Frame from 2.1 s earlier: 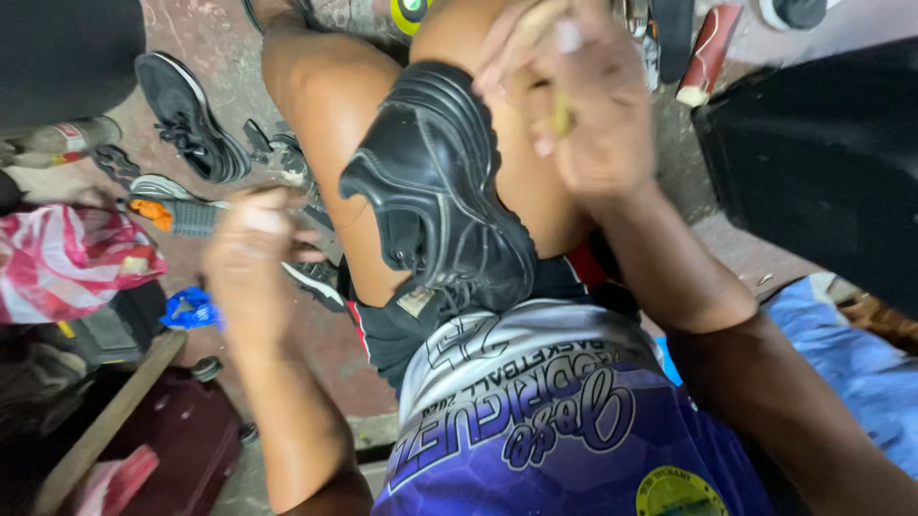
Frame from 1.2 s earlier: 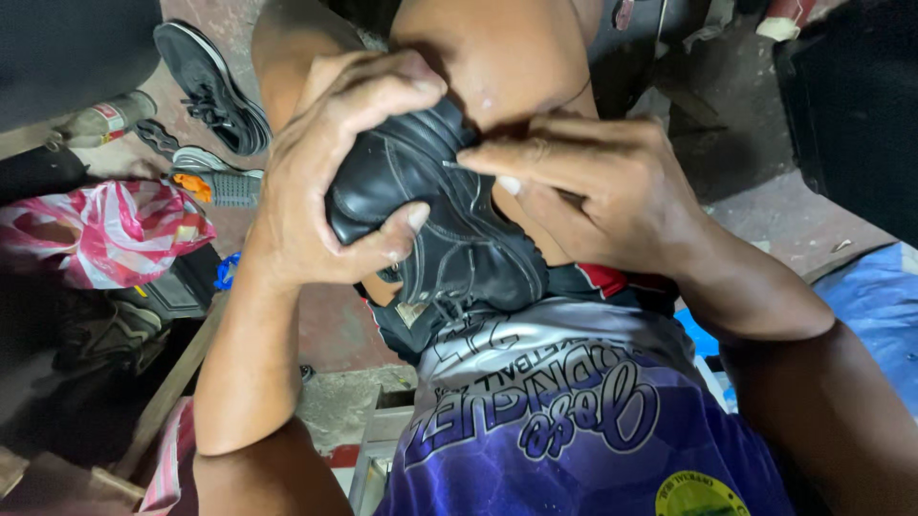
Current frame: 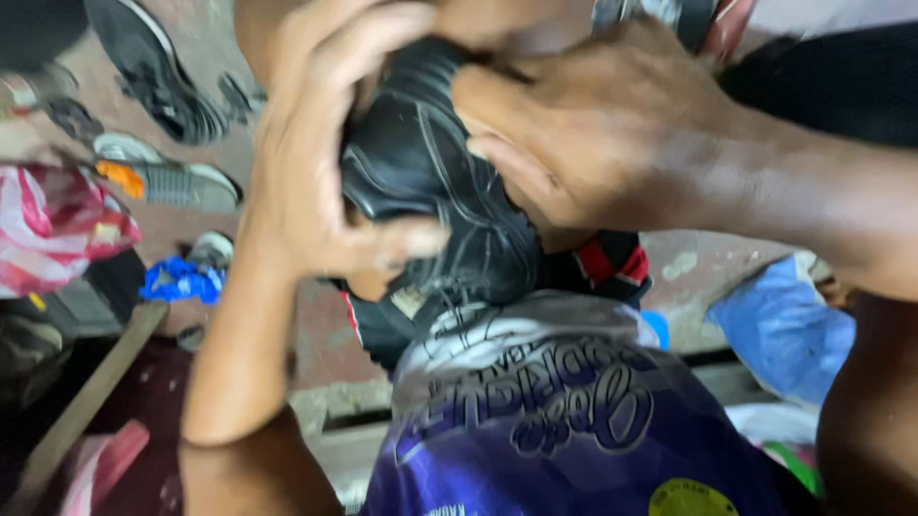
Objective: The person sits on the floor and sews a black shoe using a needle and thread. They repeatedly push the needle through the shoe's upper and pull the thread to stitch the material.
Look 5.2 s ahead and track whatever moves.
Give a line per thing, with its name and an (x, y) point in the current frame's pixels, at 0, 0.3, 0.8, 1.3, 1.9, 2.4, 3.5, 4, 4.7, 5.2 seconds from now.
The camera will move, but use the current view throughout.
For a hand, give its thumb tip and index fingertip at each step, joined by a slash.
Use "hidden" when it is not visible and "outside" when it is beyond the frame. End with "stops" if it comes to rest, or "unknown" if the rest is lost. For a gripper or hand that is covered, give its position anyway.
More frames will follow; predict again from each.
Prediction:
black leather shoe: (438, 179) (441, 207) (445, 239) (447, 246) (446, 226) (450, 215) (473, 222) (445, 206) (453, 206) (449, 195)
wooden-handled stitching awl: (541, 142) (561, 145) (501, 214) (489, 228) (532, 166) (562, 122) (625, 230) (612, 211) (590, 178) (519, 167)
black sewing thread: (415, 176) (363, 205) hidden hidden hidden hidden (546, 127) (545, 113) (339, 205) (323, 199)
left hand: (444, 224)/(395, 39) (353, 221)/(334, 215) (348, 278)/(368, 276) (403, 254)/(405, 244) (403, 219)/(399, 236) (409, 211)/(412, 219) (380, 252)/(380, 235) (401, 215)/(378, 244) (274, 261)/(276, 262) (457, 226)/(422, 202)
right hand: (493, 149)/(498, 122) (508, 163)/(513, 141) (517, 240)/(522, 213) (508, 247)/(504, 220) (512, 209)/(511, 194) (547, 151)/(579, 65) (608, 247)/(606, 242) (617, 274)/(598, 274) (561, 165)/(537, 145) (555, 171)/(522, 160)

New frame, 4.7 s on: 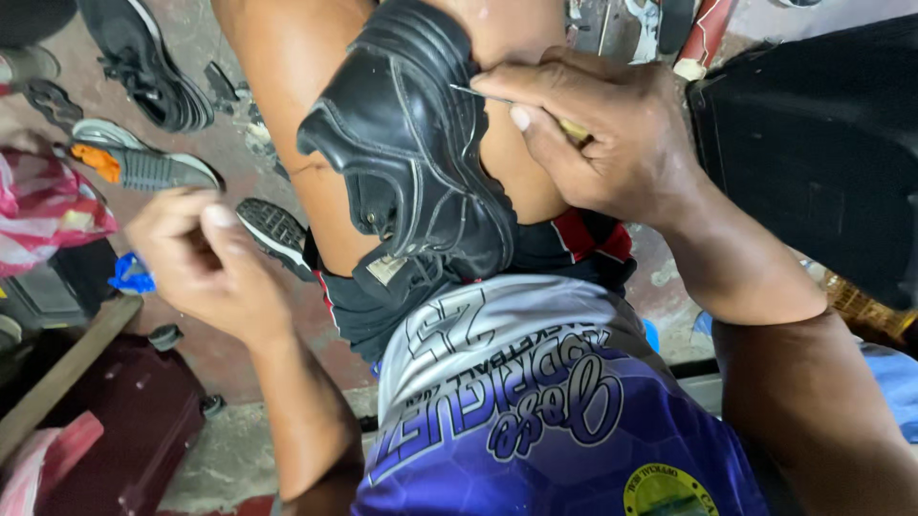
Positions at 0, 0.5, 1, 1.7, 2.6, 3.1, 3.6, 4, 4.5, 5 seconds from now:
black leather shoe: (419, 151) (416, 143) (400, 131) (394, 148) (403, 158) (407, 161) (419, 179) (420, 159) (413, 142) (473, 205)
wooden-handled stitching awl: (559, 123) (485, 103) (436, 82) (516, 86) (495, 89) (442, 93) (451, 85) (458, 80) (505, 87) (559, 95)
black sewing thread: (308, 168) (287, 153) (279, 149) (308, 158) (237, 104) (271, 121) (280, 125) (286, 127) (519, 49) (543, 68)
left hand: (232, 214)/(236, 217) (424, 177)/(387, 149) (414, 168)/(375, 150) (121, 209)/(141, 233) (330, 179)/(338, 172) (369, 142)/(374, 139) (359, 154)/(344, 184) (371, 155)/(360, 179) (336, 170)/(321, 157) (502, 89)/(495, 77)
right hand: (530, 111)/(504, 85) (522, 110)/(487, 93) (483, 87)/(461, 73) (483, 89)/(485, 76) (459, 115)/(469, 98) (486, 119)/(478, 77) (486, 162)/(494, 114) (475, 122)/(511, 77) (627, 26)/(671, 18) (551, 116)/(608, 87)

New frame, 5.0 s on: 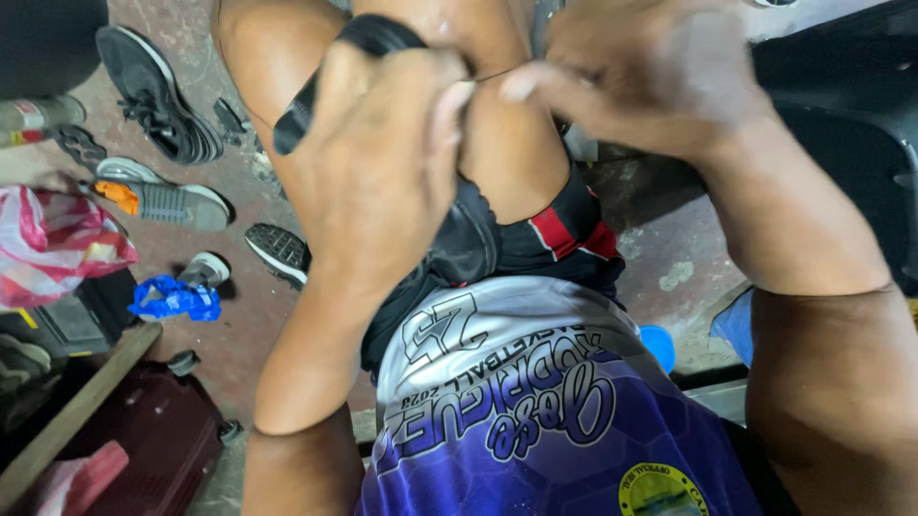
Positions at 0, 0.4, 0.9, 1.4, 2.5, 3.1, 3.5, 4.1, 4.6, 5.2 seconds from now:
black leather shoe: (438, 201) (454, 183) (420, 159) (411, 147) (367, 157) (389, 152) (355, 153) (322, 148) (337, 127) (340, 107)
wooden-handled stitching awl: (519, 100) (566, 104) (619, 4) (667, 106) (451, 95) (469, 111) (543, 84) (354, 55) outside (528, 86)
black sewing thread: (495, 75) (484, 113) (503, 81) (506, 118) (314, 164) (277, 147) (238, 129) (238, 134) (267, 143) (454, 18)
left hand: (455, 94)/(446, 83) (448, 147)/(400, 29) (484, 167)/(368, 14) (473, 164)/(352, 6) (170, 229)/(183, 256) (334, 170)/(330, 201) (298, 188)/(288, 186) (305, 161)/(299, 185) (270, 181)/(275, 196) (365, 155)/outside
right hand: (511, 119)/(563, 89) (514, 120)/(524, 106) (630, 29)/(642, 41) (674, 94)/(675, 84) (378, 158)/(390, 43) (451, 190)/(459, 17) (480, 96)/(493, 99) (273, 28)/(331, 55) outside (487, 79)/(465, 42)

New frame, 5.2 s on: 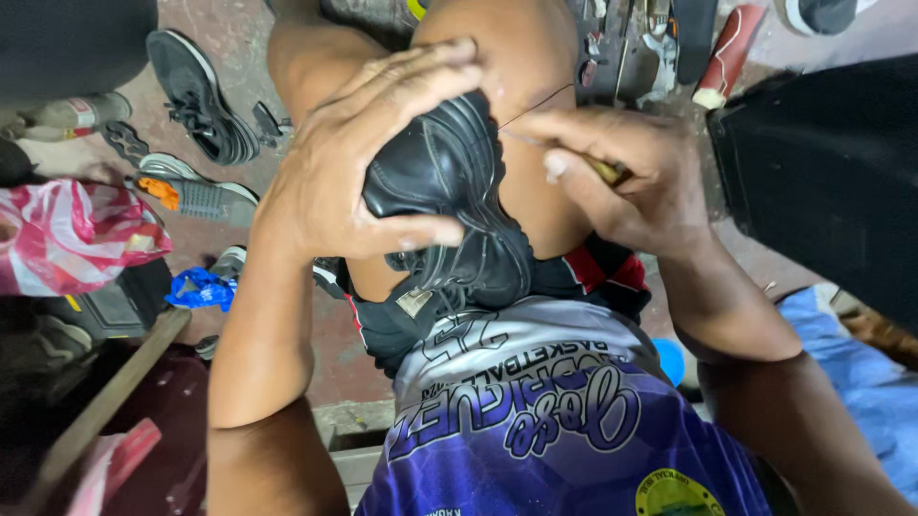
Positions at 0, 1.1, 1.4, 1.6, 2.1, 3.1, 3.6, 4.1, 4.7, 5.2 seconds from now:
black leather shoe: (448, 193) (451, 177) (433, 194) (421, 196) (446, 225) (452, 226) (453, 206) (450, 222) (504, 274) (507, 251)
wooden-handled stitching awl: (600, 166) hidden hidden hidden (549, 154) hidden hidden hidden hidden (639, 183)
black sewing thread: (538, 103) hidden hidden hidden (351, 217) (339, 197) (334, 188) (548, 113) (533, 159) (529, 151)
left hand: (463, 232)/(455, 75) (447, 161)/(459, 78) (438, 167)/(439, 71) (419, 226)/(362, 91) (254, 283)/(276, 288) (415, 195)/(422, 199) (410, 193)/(404, 201) (375, 254)/(359, 242) (497, 179)/(488, 178) (524, 209)/(516, 127)
right hand: (562, 155)/(546, 124) (524, 146)/(510, 131) (455, 144)/(437, 109) (489, 168)/(495, 139) (510, 165)/(524, 155) unknown

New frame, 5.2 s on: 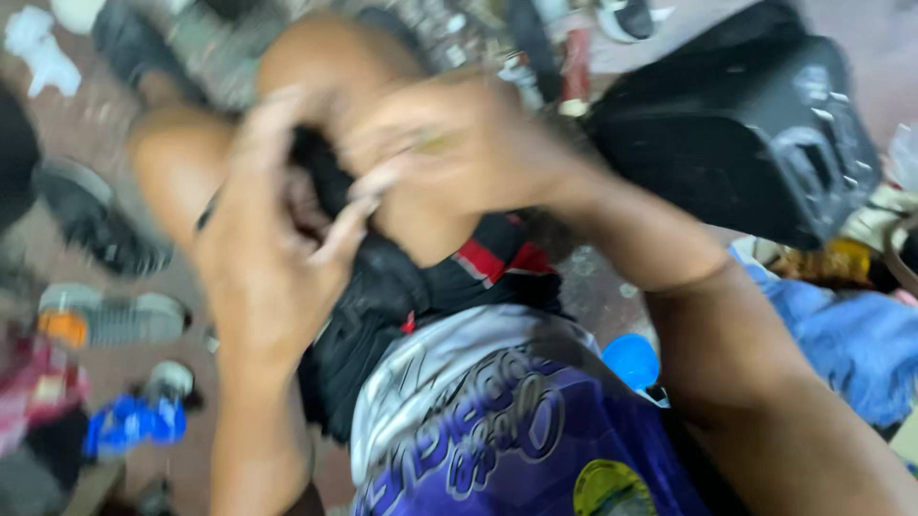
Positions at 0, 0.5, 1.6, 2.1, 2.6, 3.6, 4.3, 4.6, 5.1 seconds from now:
black leather shoe: (337, 236) (348, 250) (308, 224) (296, 227) (299, 221) (263, 228) (263, 209) (267, 192) (259, 196)
wooden-handled stitching awl: (427, 143) hidden (353, 166) (353, 166) (381, 159) (289, 143) (382, 150) (303, 154) hidden
black sewing thread: (383, 160) (381, 169) hidden (257, 245) (223, 236) (232, 241) (423, 104) stops
left hand: (354, 202)/(280, 110) (357, 217)/(225, 114) (257, 253)/(239, 277) (163, 299)/(163, 309) (247, 245)/(240, 282) (233, 260)/(226, 294) (296, 239)/(240, 115) (276, 202)/(243, 103) (274, 198)/(242, 101)
right hand: (360, 175)/(361, 156) (565, 97)/(572, 63) (315, 236)/(294, 145) (323, 229)/(301, 129) (355, 212)/(353, 139) (236, 124)/(258, 134) (342, 154)/(305, 139) stops

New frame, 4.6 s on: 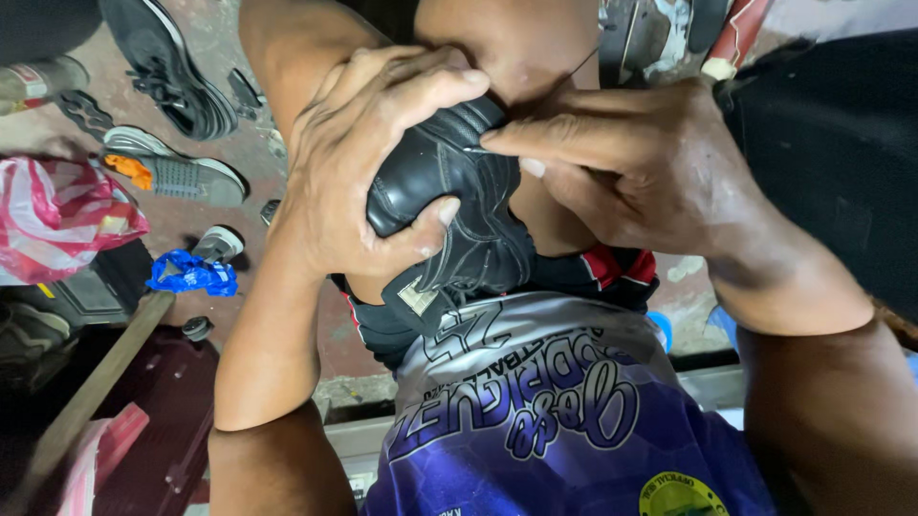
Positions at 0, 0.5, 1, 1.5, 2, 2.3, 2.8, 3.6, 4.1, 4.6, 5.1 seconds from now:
black leather shoe: (456, 201) (448, 205) (411, 211) (434, 261) (537, 280) (544, 291) (487, 248) (476, 212) (487, 202) (481, 225) (510, 222)
black sewing thread: (581, 64) (581, 64) (581, 64) (581, 64) (581, 64) (581, 64) (480, 134) (333, 233) (337, 234) (586, 141) (571, 105)
left hand: (458, 208)/(459, 87) (457, 204)/(461, 86) (425, 187)/(430, 83) (428, 209)/(433, 104) (563, 308)/(609, 218) (494, 251)/(458, 191) (408, 183)/(403, 181) (475, 229)/(485, 220) (477, 223)/(486, 223) (418, 282)/(417, 265) (563, 244)/(560, 241)
right hand: (548, 157)/(502, 138) (553, 162)/(511, 137) (522, 142)/(492, 127) (486, 176)/(431, 145) (597, 259)/(607, 226) (609, 271)/(627, 237) (597, 319)/(596, 272) (550, 239)/(566, 229) (556, 227)/(608, 194) unknown

